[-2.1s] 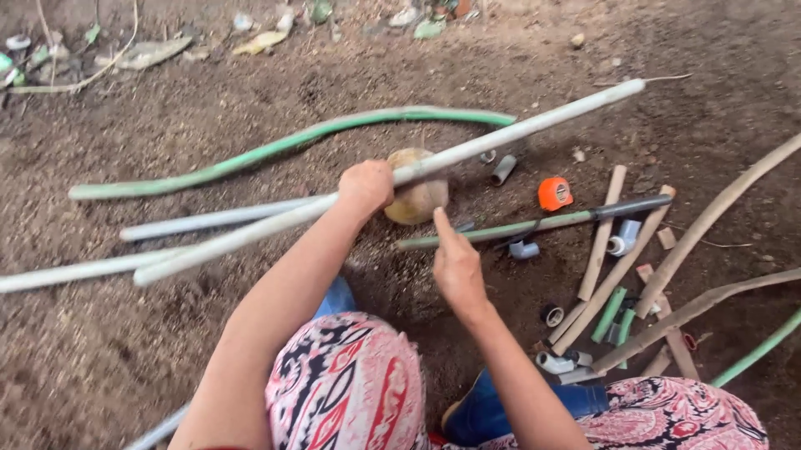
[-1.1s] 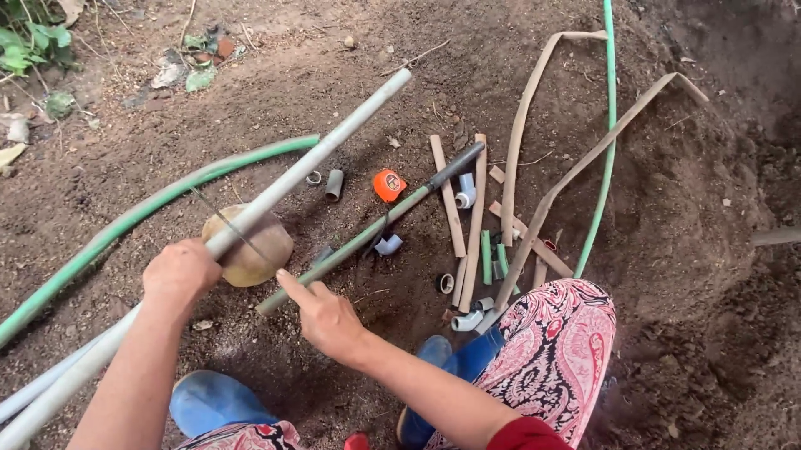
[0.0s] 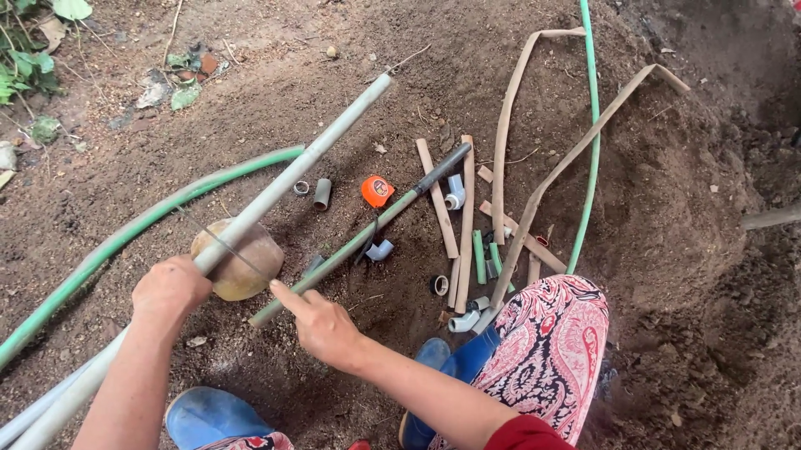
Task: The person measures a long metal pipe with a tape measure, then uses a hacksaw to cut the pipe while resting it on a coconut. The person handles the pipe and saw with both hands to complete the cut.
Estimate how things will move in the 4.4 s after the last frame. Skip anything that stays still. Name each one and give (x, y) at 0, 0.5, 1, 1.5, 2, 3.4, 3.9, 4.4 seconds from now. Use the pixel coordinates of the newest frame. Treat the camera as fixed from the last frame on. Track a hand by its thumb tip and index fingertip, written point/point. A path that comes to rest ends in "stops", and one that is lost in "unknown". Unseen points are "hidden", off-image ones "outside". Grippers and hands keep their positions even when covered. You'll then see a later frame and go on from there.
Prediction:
long thick pale grey pipe: (204, 261) (202, 261) (239, 247) stops
thin hacksaw blade: (240, 256) (225, 248) (270, 255) (277, 258) (273, 263) (269, 267) (260, 258) (264, 264)
left hand: (198, 280)/(189, 284) (195, 275)/(183, 277) (218, 260)/(218, 259) stops
right hand: (298, 306)/(273, 279) (286, 300)/(259, 268) (320, 301)/(291, 272) (325, 307)/(304, 278) (326, 309)/(299, 282) (324, 312)/(296, 283) (313, 306)/(285, 278) (316, 310)/(288, 281)

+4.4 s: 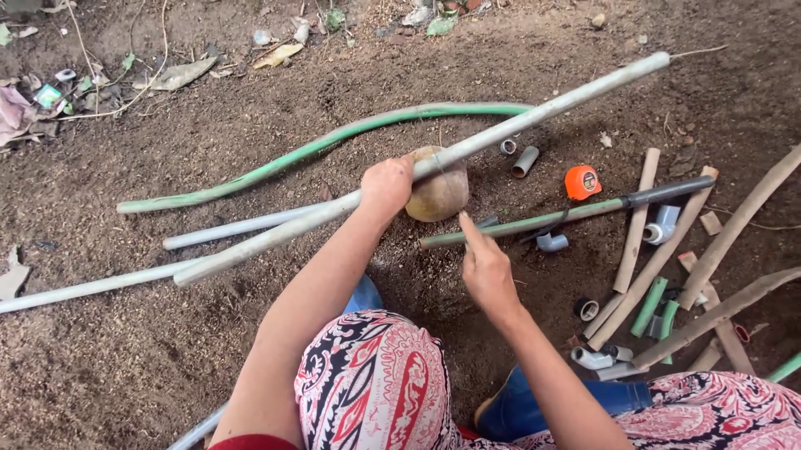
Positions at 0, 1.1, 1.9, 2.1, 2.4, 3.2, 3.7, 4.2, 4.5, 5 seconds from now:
thin hacksaw blade: (449, 188) (449, 184) (454, 193) (447, 178) (453, 190) (450, 181) (448, 178) (452, 197) (446, 176) (505, 170)
right hand: (472, 249)/(463, 211) (471, 247)/(462, 210) (475, 252)/(466, 215) (471, 242)/(461, 206) (474, 251)/(464, 217) (472, 245)/(464, 207) (471, 244)/(461, 207) (474, 256)/(466, 220) (470, 235)/(462, 199) (482, 208)/(495, 195)

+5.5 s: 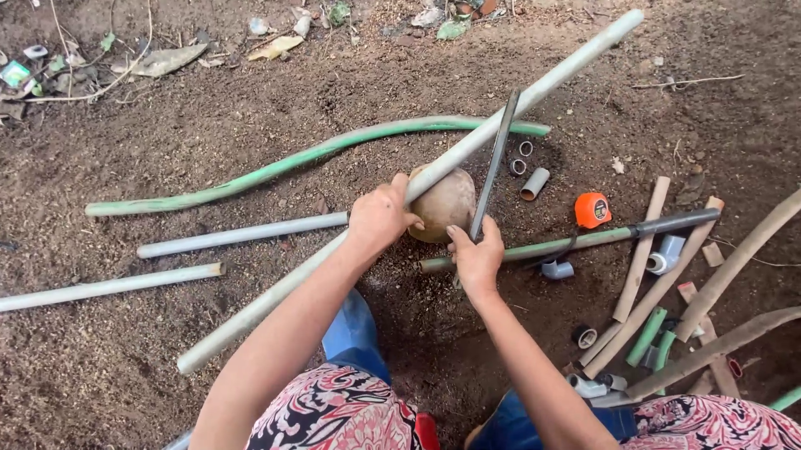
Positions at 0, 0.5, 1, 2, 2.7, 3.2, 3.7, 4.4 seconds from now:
long thick pale grey pipe: (417, 185) (416, 172) (417, 172) (395, 170) stops
thin hacksaw blade: (489, 181) (482, 171) (497, 217) (447, 206) (450, 208) (450, 207) (447, 206) (444, 201)
left hand: (415, 217)/(402, 193) (413, 201)/(408, 174) (417, 185)/(410, 159) (406, 162)/(408, 162) stops
right hand: (451, 227)/(471, 212) (452, 213)/(470, 199) (482, 251)/(475, 250) (460, 273)/(464, 240) (459, 277)/(464, 243) (459, 280)/(464, 247) (458, 273)/(460, 239) (456, 266)/(457, 230)

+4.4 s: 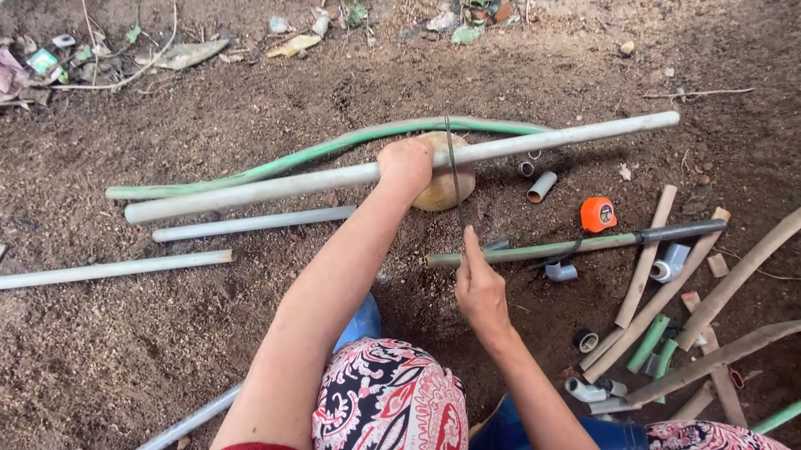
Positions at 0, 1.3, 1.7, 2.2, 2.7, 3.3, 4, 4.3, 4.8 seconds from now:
thin hacksaw blade: (457, 193) (460, 184) (461, 183) (460, 191) (461, 185) (460, 191) (458, 178) (463, 191) (476, 204)
left hand: (418, 155)/(420, 162) (418, 157)/(417, 160) (420, 157)/(418, 161) (419, 158)/(418, 162) (421, 158)/(419, 163) (421, 160)/(419, 162) (421, 160)/(418, 161) (420, 158)/(418, 160) (403, 179)/(403, 175)
right hand: (466, 257)/(468, 221) (468, 241)/(469, 206) (468, 237)/(471, 204) (472, 253)/(473, 219) (473, 246)/(472, 213) (476, 254)/(474, 220) (471, 230)/(470, 196) (478, 261)/(479, 228) (484, 275)/(489, 238)

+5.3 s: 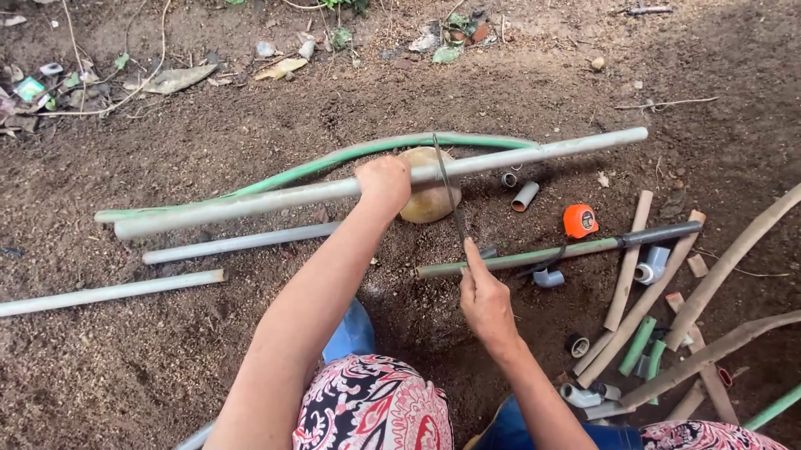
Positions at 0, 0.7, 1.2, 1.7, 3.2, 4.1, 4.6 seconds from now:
right hand: (467, 272)/(466, 238) (463, 267)/(462, 234) (464, 258)/(461, 225) (463, 254)/(461, 220) (464, 258)/(460, 223) (466, 263)/(462, 230) (463, 253)/(461, 221)

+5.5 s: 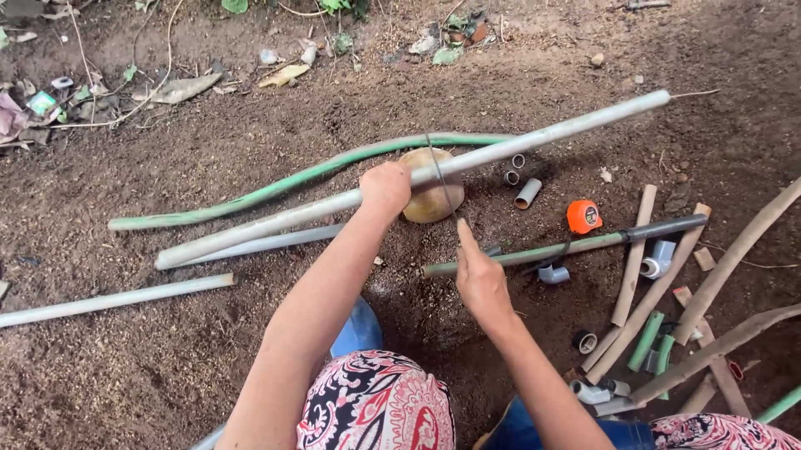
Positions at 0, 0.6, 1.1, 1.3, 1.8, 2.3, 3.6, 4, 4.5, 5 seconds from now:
long thick pale grey pipe: (409, 179) (411, 174) (412, 173) (409, 174) (413, 174) (412, 175) (415, 180) (398, 165) (390, 168) (410, 173)
left hand: (398, 176)/(398, 182) (398, 172)/(397, 178) (398, 174)/(395, 179) (398, 174)/(396, 178) (398, 173)/(397, 177) (398, 175)/(397, 180) (399, 205)/(394, 205) (384, 162)/(385, 163) (402, 168)/(397, 159) (399, 169)/(399, 169)
right hand: (465, 252)/(461, 218) (467, 255)/(464, 222) (463, 246)/(460, 213) (472, 265)/(469, 232) (463, 250)/(460, 219) (463, 251)/(459, 218) (472, 268)/(473, 235) (472, 248)/(473, 215) stops

